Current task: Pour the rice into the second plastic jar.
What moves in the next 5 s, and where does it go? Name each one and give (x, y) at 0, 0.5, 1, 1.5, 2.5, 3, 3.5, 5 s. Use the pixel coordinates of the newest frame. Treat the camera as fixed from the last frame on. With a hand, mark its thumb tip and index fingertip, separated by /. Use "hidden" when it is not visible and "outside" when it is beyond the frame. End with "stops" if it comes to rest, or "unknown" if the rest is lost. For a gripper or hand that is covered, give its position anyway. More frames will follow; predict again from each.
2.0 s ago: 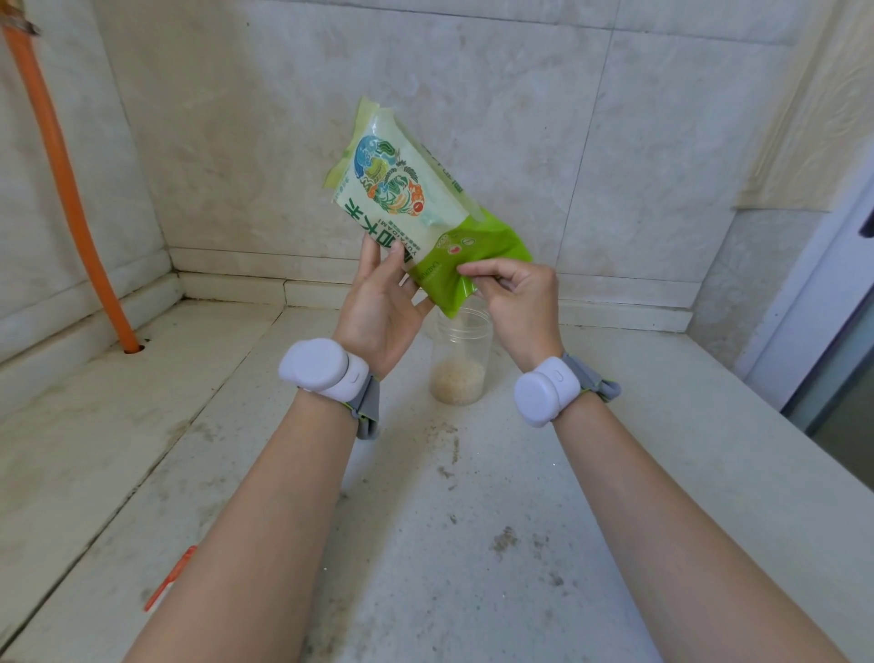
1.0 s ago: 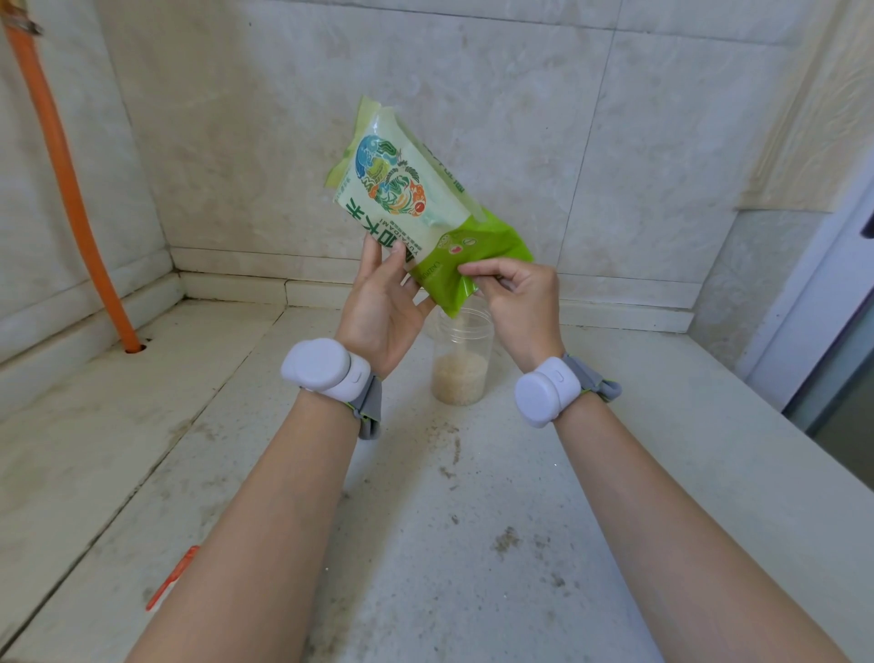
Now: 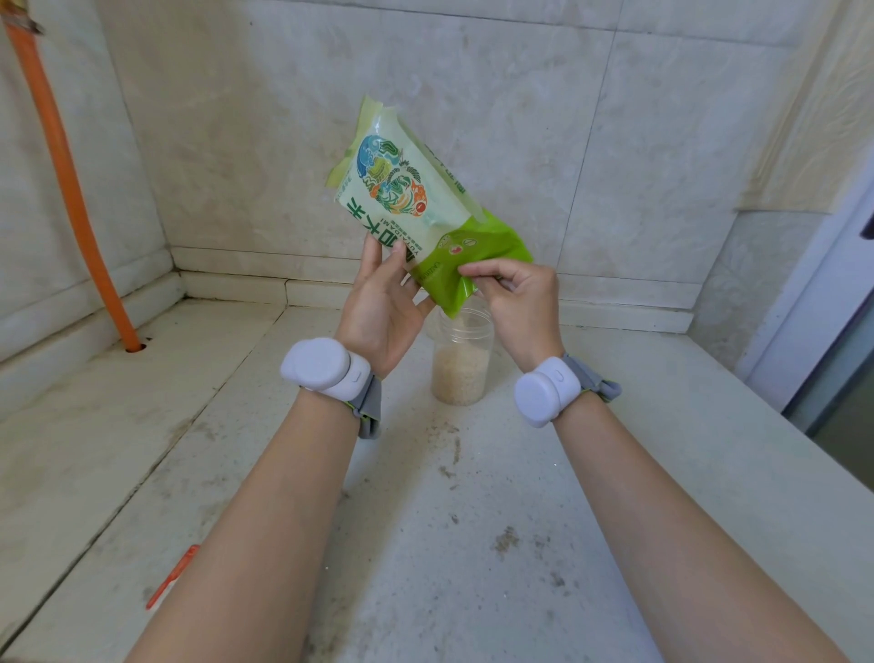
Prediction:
green and white rice bag: (422, 211) (421, 210) (422, 209) (423, 210) (427, 207) (399, 211) (379, 262) (390, 286)
left hand: (408, 244)/(407, 212) (409, 245)/(407, 216) (408, 246)/(406, 216) (408, 246)/(406, 214) (414, 249)/(408, 215) (399, 247)/(387, 219) (387, 285)/(399, 275) (386, 283)/(369, 271)
right hand: (477, 278)/(461, 263) (475, 278)/(460, 265) (477, 280)/(460, 265) (477, 278)/(462, 264) (483, 275)/(468, 259) (466, 253)/(450, 248) (431, 243)/(421, 241) (421, 322)/(480, 274)

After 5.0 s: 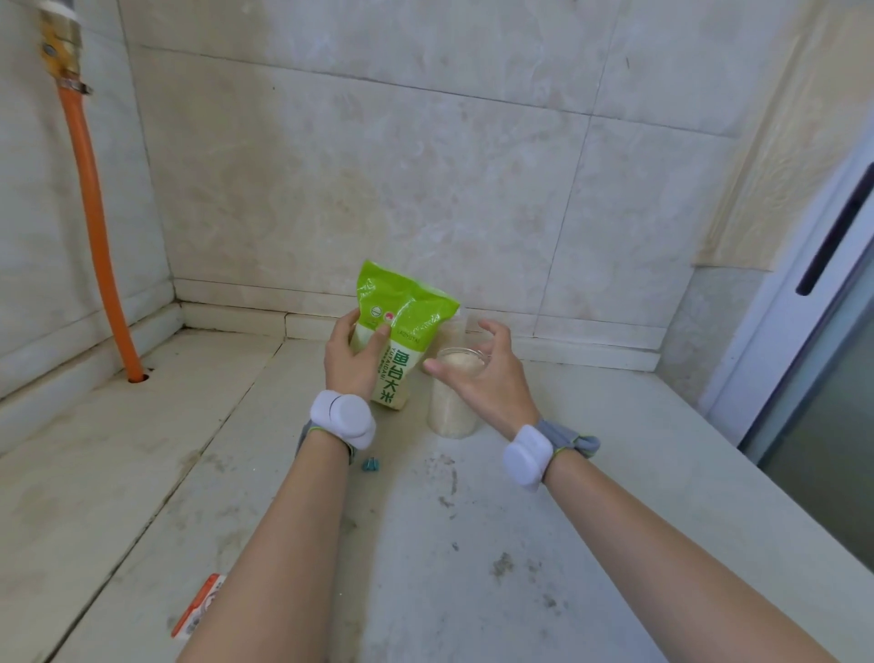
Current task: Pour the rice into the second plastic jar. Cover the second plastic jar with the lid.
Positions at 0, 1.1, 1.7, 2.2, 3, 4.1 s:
green and white rice bag: (396, 328) (394, 300) stops
clear plastic jar: (455, 394) (472, 392) stops
left hand: (390, 323)/(372, 311) (384, 295)/(362, 293) (398, 321)/(394, 313) (442, 354)/(459, 351) (443, 358)/(455, 355) (482, 399)/(458, 351)
right hand: (424, 361)/(475, 318) (447, 379)/(492, 338) (443, 384)/(495, 340) (451, 396)/(479, 370) (445, 397)/(472, 371) (500, 376)/(503, 370)

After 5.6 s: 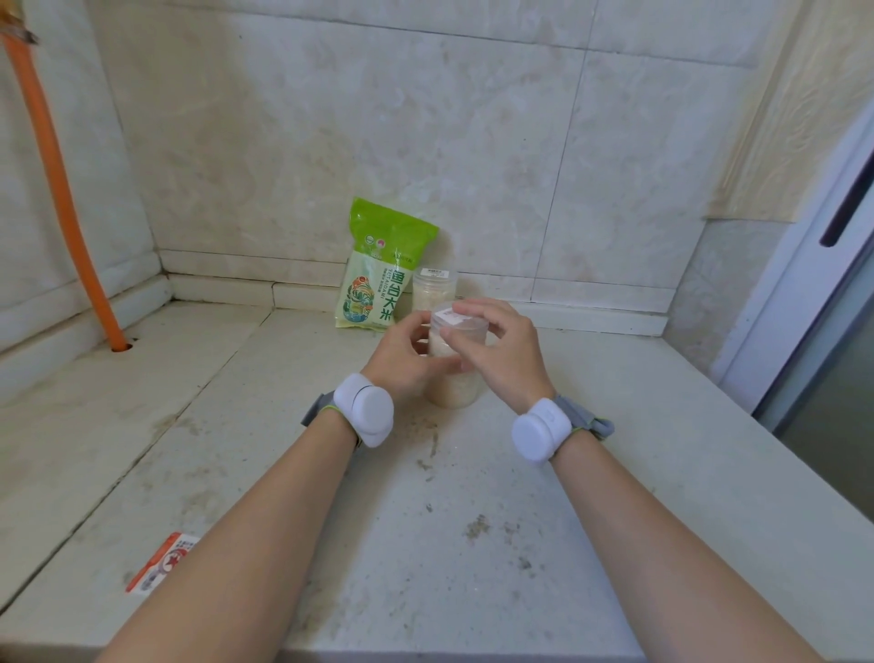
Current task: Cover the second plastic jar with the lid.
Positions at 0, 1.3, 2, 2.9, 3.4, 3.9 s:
clear plastic jar: (456, 362) (456, 361) (457, 361) (458, 363) (454, 357) (460, 334)
clear jar lid with white label: (459, 321) (460, 320) (460, 320) (463, 324) (459, 321) (465, 301)
left hand: (473, 367)/(454, 324) (475, 369)/(453, 322) (474, 368)/(452, 323) (477, 369)/(464, 327) (474, 367)/(455, 320) (427, 330)/(422, 313)
right hand: (443, 329)/(450, 308) (513, 288)/(500, 302) (503, 293)/(488, 298) (434, 330)/(476, 297) (432, 391)/(453, 329) (443, 356)/(474, 323)

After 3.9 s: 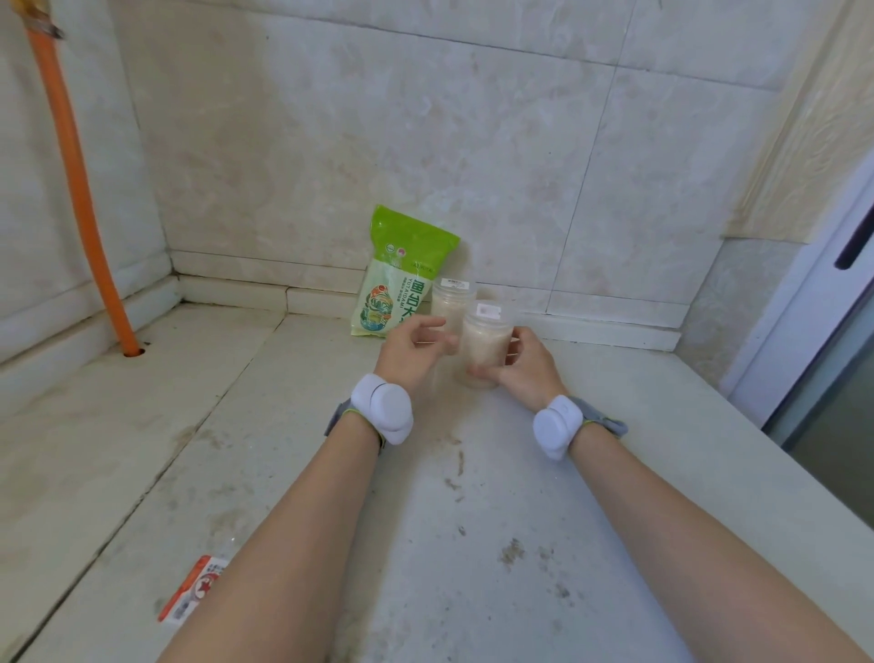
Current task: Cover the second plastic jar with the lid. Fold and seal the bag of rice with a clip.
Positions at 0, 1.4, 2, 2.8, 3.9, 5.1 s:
green and white rice bag: (400, 273) (413, 277) (449, 311) (434, 337) (470, 354) (468, 367)
clear plastic jar: (483, 349) (509, 319) stops
clear jar lid with white label: (489, 314) (505, 296) stops
left hand: (452, 343)/(446, 326) (385, 325)/(390, 323) (442, 334)/(426, 325) (432, 304)/(423, 314) (445, 308)/(445, 331) (452, 316)/(450, 291)
right hand: (465, 370)/(495, 336) (414, 331)/(414, 307) (468, 353)/(486, 331) (452, 364)/(450, 356) (504, 316)/(499, 339) (516, 323)/(519, 297)

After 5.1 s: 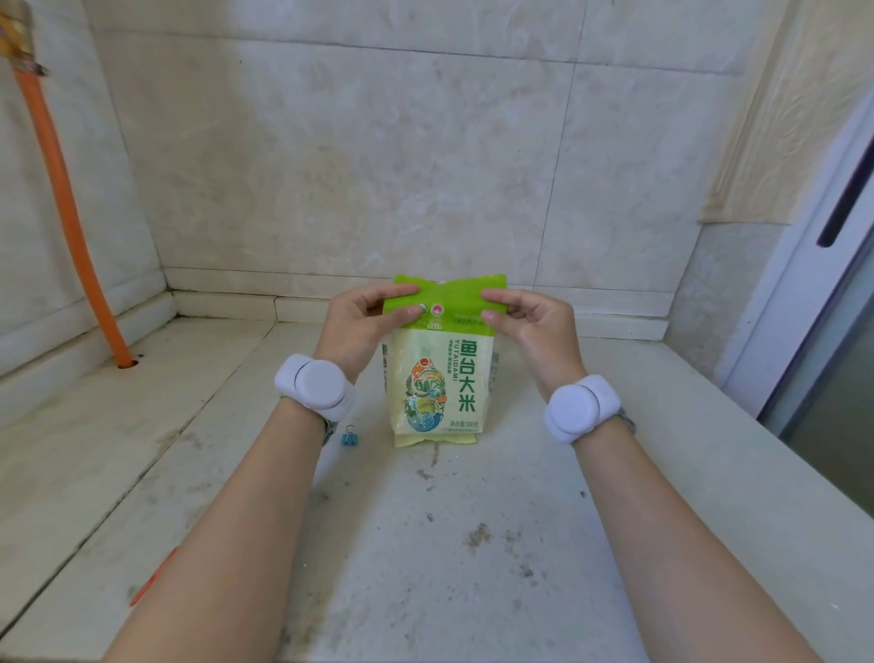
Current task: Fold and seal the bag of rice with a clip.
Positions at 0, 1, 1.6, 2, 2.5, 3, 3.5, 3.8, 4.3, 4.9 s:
green and white rice bag: (440, 361) (441, 374) (434, 377) (374, 331) (375, 333) (427, 375) (448, 408) (451, 414) (443, 432) (452, 403)
small blue binder clip: (350, 437) (350, 437) (350, 437) (350, 437) (389, 402) (429, 365) (470, 327) (469, 337) (478, 363) (463, 336)
left hand: (419, 312)/(416, 287) (405, 308)/(386, 320) (425, 315)/(428, 317) (357, 276)/(358, 268) (361, 286)/(359, 278) (421, 310)/(422, 320) (461, 347)/(455, 344) (465, 351)/(454, 347) (474, 370)/(476, 354) (459, 336)/(459, 348)
right hand: (482, 315)/(483, 289) (480, 312)/(483, 313) (473, 310)/(475, 308) (421, 343)/(423, 339) (349, 434)/(347, 427) (493, 303)/(496, 298) (467, 322)/(495, 308) (468, 333)/(492, 318) (474, 359)/(492, 344) (466, 337)/(471, 328)

